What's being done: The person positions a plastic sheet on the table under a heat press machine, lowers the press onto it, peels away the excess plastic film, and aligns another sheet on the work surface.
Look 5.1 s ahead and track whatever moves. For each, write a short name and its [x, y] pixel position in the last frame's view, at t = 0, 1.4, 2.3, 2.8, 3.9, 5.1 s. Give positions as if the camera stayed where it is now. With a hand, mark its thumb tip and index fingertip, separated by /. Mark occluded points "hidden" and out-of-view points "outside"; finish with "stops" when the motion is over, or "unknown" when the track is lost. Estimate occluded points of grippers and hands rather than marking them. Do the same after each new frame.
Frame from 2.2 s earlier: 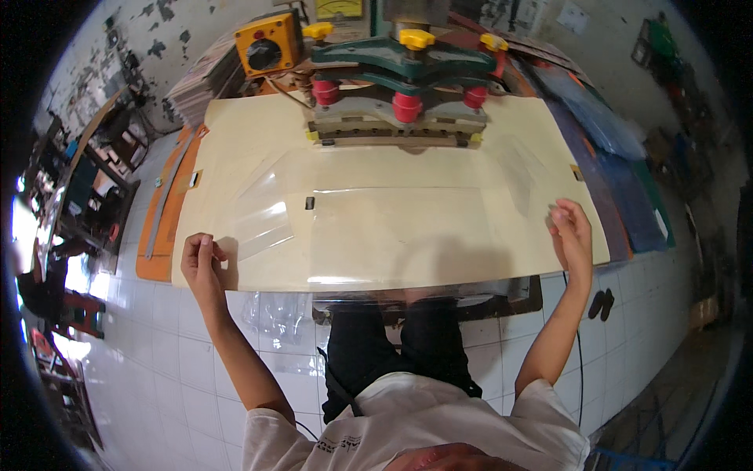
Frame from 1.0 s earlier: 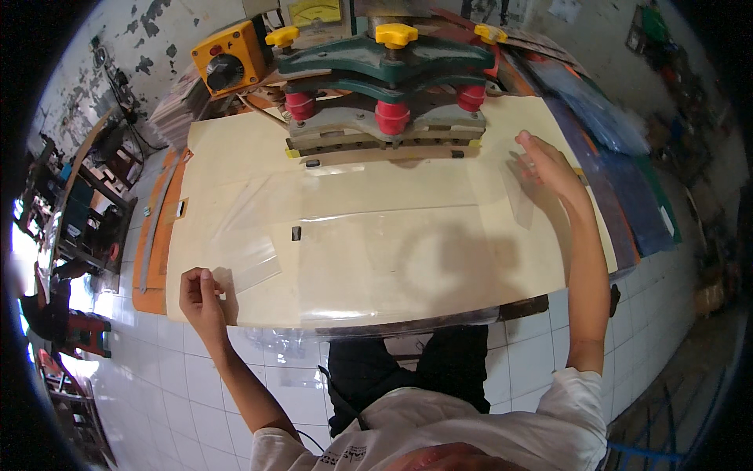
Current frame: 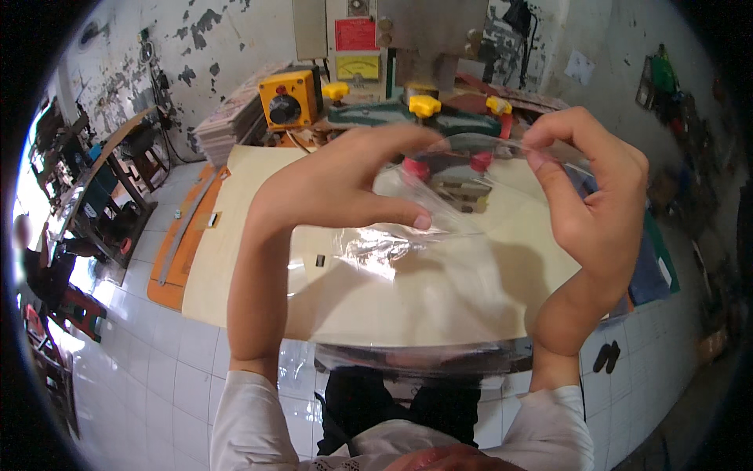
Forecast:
clear plastic sheet with side flaps: [429, 253] [442, 253] [449, 245] [446, 215] [434, 210] [433, 209]
left hand: [433, 212]/[441, 148] [455, 175]/[450, 165] [358, 196]/[365, 174] [372, 111]/[367, 103] [355, 72]/[364, 86] [367, 81]/[365, 96]
right hand: [558, 155]/[558, 146] [502, 172]/[506, 158] [546, 139]/[549, 138] [615, 137]/[602, 141] [570, 110]/[565, 118] [564, 110]/[558, 118]

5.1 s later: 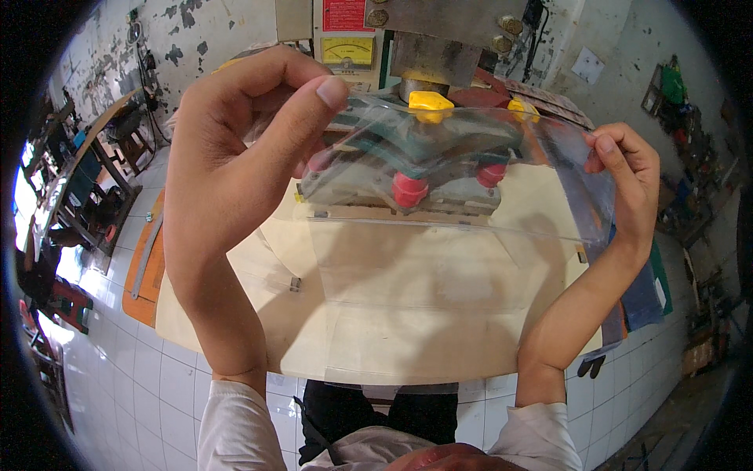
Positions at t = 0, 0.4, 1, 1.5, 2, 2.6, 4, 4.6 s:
clear plastic sheet with side flaps: [424, 241] [423, 238] [417, 238] [418, 237] [422, 238] [419, 230] [421, 226] [424, 224]
left hand: [336, 84]/[335, 106] [373, 129]/[361, 139] [374, 119]/[356, 124] [391, 140]/[362, 139] [395, 138]/[366, 139] [343, 70]/[335, 89] [365, 117]/[349, 117] [365, 110]/[348, 113]
right hand: [601, 138]/[589, 143] [575, 127]/[568, 133] stops

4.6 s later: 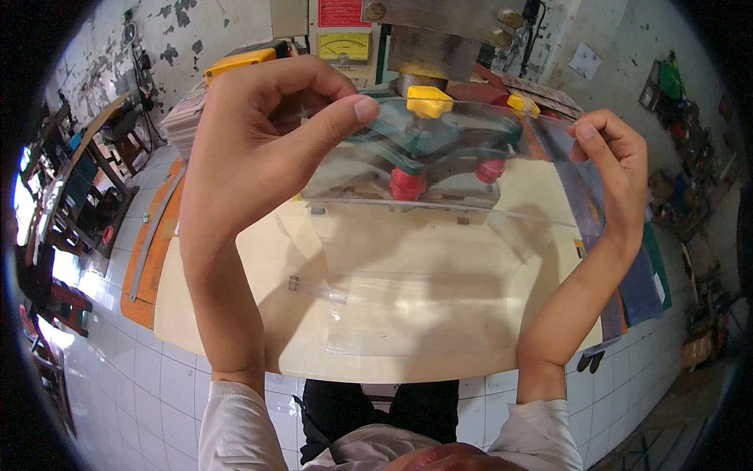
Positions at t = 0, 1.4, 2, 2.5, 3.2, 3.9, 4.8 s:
clear plastic sheet with side flaps: [424, 224] [433, 233] [433, 234] [430, 231] [428, 233] [439, 252] [449, 228]
left hand: [363, 109]/[346, 112] [371, 107]/[355, 113] [377, 104]/[355, 112] [377, 110]/[357, 120] [392, 112]/[370, 123] [380, 95]/[353, 118] [338, 126]/[327, 123]
right hand: [580, 126]/[574, 137] [580, 129]/[574, 138] [577, 129]/[570, 136] [568, 124]/[564, 132] [559, 124]/[555, 131] [584, 137]/[580, 145] [615, 139]/[608, 146]

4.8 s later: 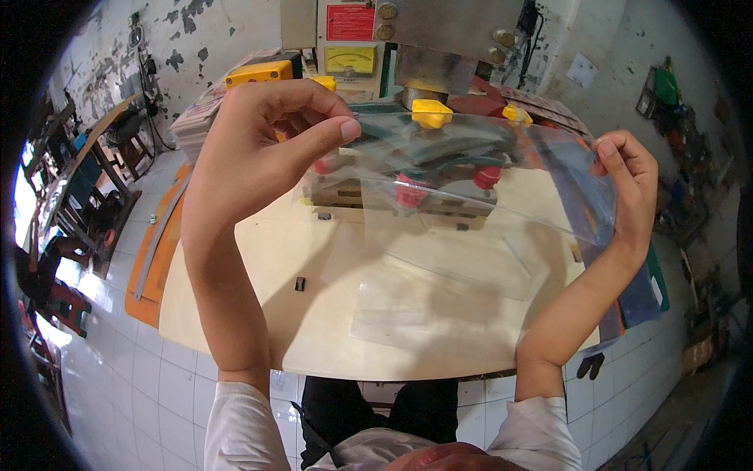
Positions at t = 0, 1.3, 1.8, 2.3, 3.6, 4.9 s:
clear plastic sheet with side flaps: [447, 224] [431, 219] [418, 225] [419, 228] [440, 227] [447, 208]
left hand: [349, 131]/[339, 129] [321, 111]/[328, 107] [323, 113]/[331, 109] [328, 109]/[335, 106] [373, 141]/[360, 115] [259, 51]/[266, 43]
right hand: [601, 141]/[595, 148] [576, 133]/[571, 142] [536, 128]/[534, 139] [542, 129]/[538, 135] [580, 134]/[576, 142] [647, 151]/[636, 151]

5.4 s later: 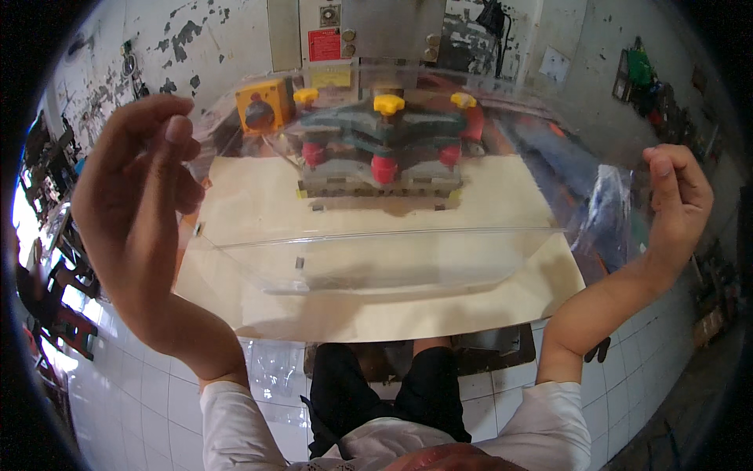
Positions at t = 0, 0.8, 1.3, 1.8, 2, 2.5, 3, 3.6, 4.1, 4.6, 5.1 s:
clear plastic sheet with side flaps: [394, 206] [393, 271] [389, 268] [386, 271] [394, 274] [390, 287] [387, 288] [389, 292] [382, 288] stops
left hand: [178, 121]/[185, 103] [262, 231]/[272, 220] [257, 220]/[255, 206] [264, 190]/[255, 193] [263, 188]/[254, 193] [266, 187]/[258, 185] stops
right hand: [655, 152]/[647, 158] [489, 201]/[496, 203] [483, 203]/[491, 191] [482, 193]/[492, 179] [484, 193]/[496, 175] [507, 171]/[531, 154] [506, 181]/[518, 181] [507, 186]/[514, 187] stops

